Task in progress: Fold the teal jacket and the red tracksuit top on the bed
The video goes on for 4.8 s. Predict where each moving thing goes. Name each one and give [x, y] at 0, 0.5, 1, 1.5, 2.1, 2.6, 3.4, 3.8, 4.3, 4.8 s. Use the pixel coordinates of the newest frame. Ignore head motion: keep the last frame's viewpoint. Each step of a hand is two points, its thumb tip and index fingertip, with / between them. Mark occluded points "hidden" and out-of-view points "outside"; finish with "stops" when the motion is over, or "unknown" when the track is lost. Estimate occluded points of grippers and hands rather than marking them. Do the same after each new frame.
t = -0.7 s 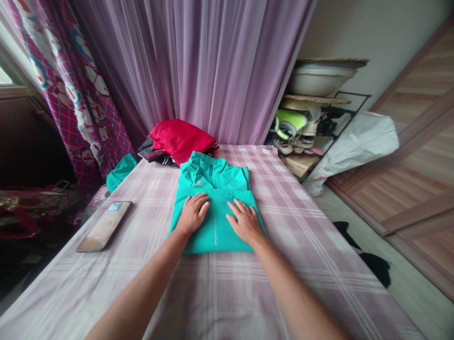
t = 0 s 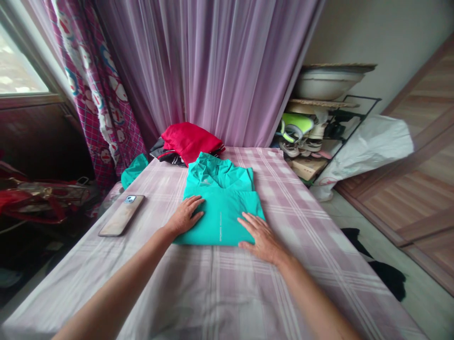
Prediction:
teal jacket: [221, 200] [221, 200] [222, 200] [225, 207] [215, 210] stops
left hand: [202, 212]/[204, 200] [185, 247]/[192, 228] [180, 228]/[185, 221] [176, 182]/[171, 186] [189, 185]/[187, 177] [211, 191]/[207, 184] [199, 191]/[194, 183] [199, 191]/[194, 183] [199, 192]/[196, 184] [217, 187]/[214, 183]
right hand: [240, 242]/[236, 219] [255, 244]/[244, 223] [263, 233]/[255, 221] [263, 182]/[265, 171] [240, 187]/[242, 179] [224, 192]/[227, 185] [272, 197]/[268, 193] [269, 198]/[264, 199] [232, 177]/[233, 167] [224, 190]/[225, 185]

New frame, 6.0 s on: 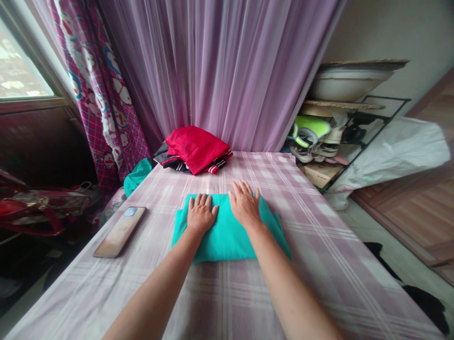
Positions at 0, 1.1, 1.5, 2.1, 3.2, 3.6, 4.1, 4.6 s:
left hand: [216, 206]/[210, 196] [241, 212]/[236, 203] [217, 218]/[213, 204] [185, 192]/[187, 191] [185, 190]/[189, 183] [213, 208]/[208, 197] [212, 208]/[207, 197] [210, 206]/[207, 197]
right hand: [230, 196]/[231, 187] [243, 209]/[245, 200] [243, 208]/[245, 199] unknown

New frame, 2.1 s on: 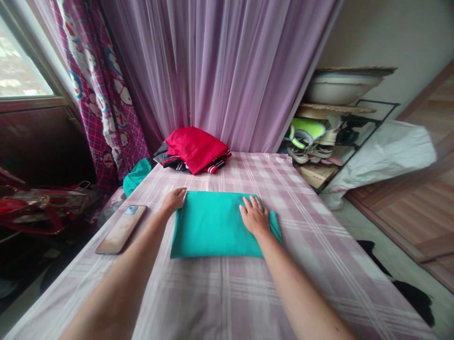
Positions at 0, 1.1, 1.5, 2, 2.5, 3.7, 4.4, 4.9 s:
teal jacket: [223, 224] [223, 224] [223, 224] [223, 224] [223, 224] [225, 204] [228, 200] [227, 270]
left hand: [185, 191]/[188, 190] [186, 188]/[189, 182] [213, 207]/[208, 196] [212, 206]/[207, 196] [210, 205]/[206, 196] [195, 183]/[193, 175] [188, 175]/[190, 170] [174, 220]/[182, 214]

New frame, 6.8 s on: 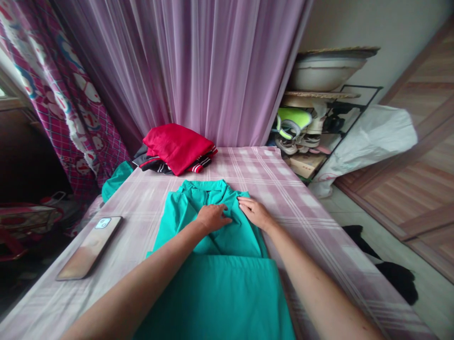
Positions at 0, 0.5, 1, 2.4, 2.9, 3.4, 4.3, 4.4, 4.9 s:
teal jacket: [216, 258] [215, 259] [215, 259] [210, 267] [209, 265] stops
left hand: [230, 221]/[228, 211] [222, 228]/[220, 229] [225, 236]/[221, 219] [209, 247]/[207, 246] [203, 232]/[199, 235] [190, 218]/[199, 217] [187, 226]/[190, 214] [175, 233]/[178, 226] [165, 255]/[162, 249]
right hand: [239, 205]/[233, 203] [239, 206]/[234, 201] [237, 208]/[231, 200] [223, 227]/[222, 212] [222, 224]/[219, 210] [216, 221]/[214, 221] [225, 228]/[236, 236] [236, 229]/[246, 237] [261, 259]/[267, 256]

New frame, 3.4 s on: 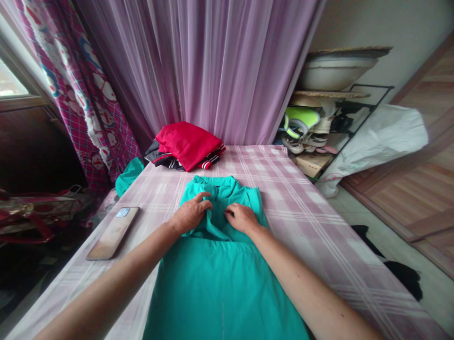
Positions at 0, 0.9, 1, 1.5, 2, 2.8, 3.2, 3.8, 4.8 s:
teal jacket: [221, 250] [223, 253] [223, 253] [223, 253] [223, 253] [225, 205] [224, 204] [224, 204] [227, 199]
left hand: [203, 209]/[211, 209] [200, 216]/[202, 206] [191, 222]/[192, 217] [181, 241]/[177, 237] [182, 227]/[174, 228] [193, 162]/[191, 161] [186, 203]/[189, 203] [178, 243]/[188, 228] [184, 164]/[182, 167]
right hand: [226, 213]/[224, 214] [236, 219]/[246, 227] [247, 220]/[256, 228] [271, 248]/[275, 246] [265, 232]/[265, 233] [256, 167]/[257, 170] [262, 200]/[259, 200] [274, 246]/[261, 228] [270, 169]/[269, 169]

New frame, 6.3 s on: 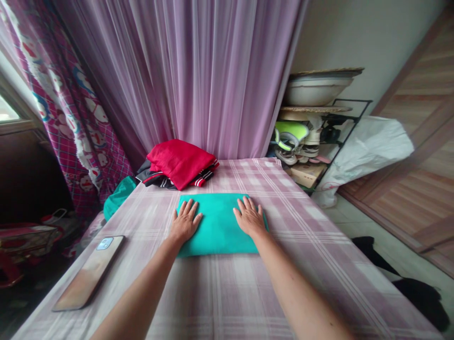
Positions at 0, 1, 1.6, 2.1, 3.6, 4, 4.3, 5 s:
teal jacket: [219, 224] [219, 224] [218, 219] [245, 157] [255, 172] stops
red tracksuit top: [181, 161] [181, 161] [181, 161] [181, 161] [183, 158] [185, 159] [195, 211] [211, 224]
left hand: [201, 214]/[197, 203] [175, 241]/[169, 237] [180, 228]/[178, 224] [218, 160]/[215, 156] [192, 184]/[191, 178] [184, 181]/[185, 180] [177, 199]/[176, 204] [220, 257]/[218, 256]
right hand: [235, 209]/[238, 200] [266, 240]/[271, 240] [258, 228]/[257, 225] [279, 155]/[281, 153] [244, 216]/[239, 216] [245, 213]/[240, 212] [249, 210]/[245, 208] unknown

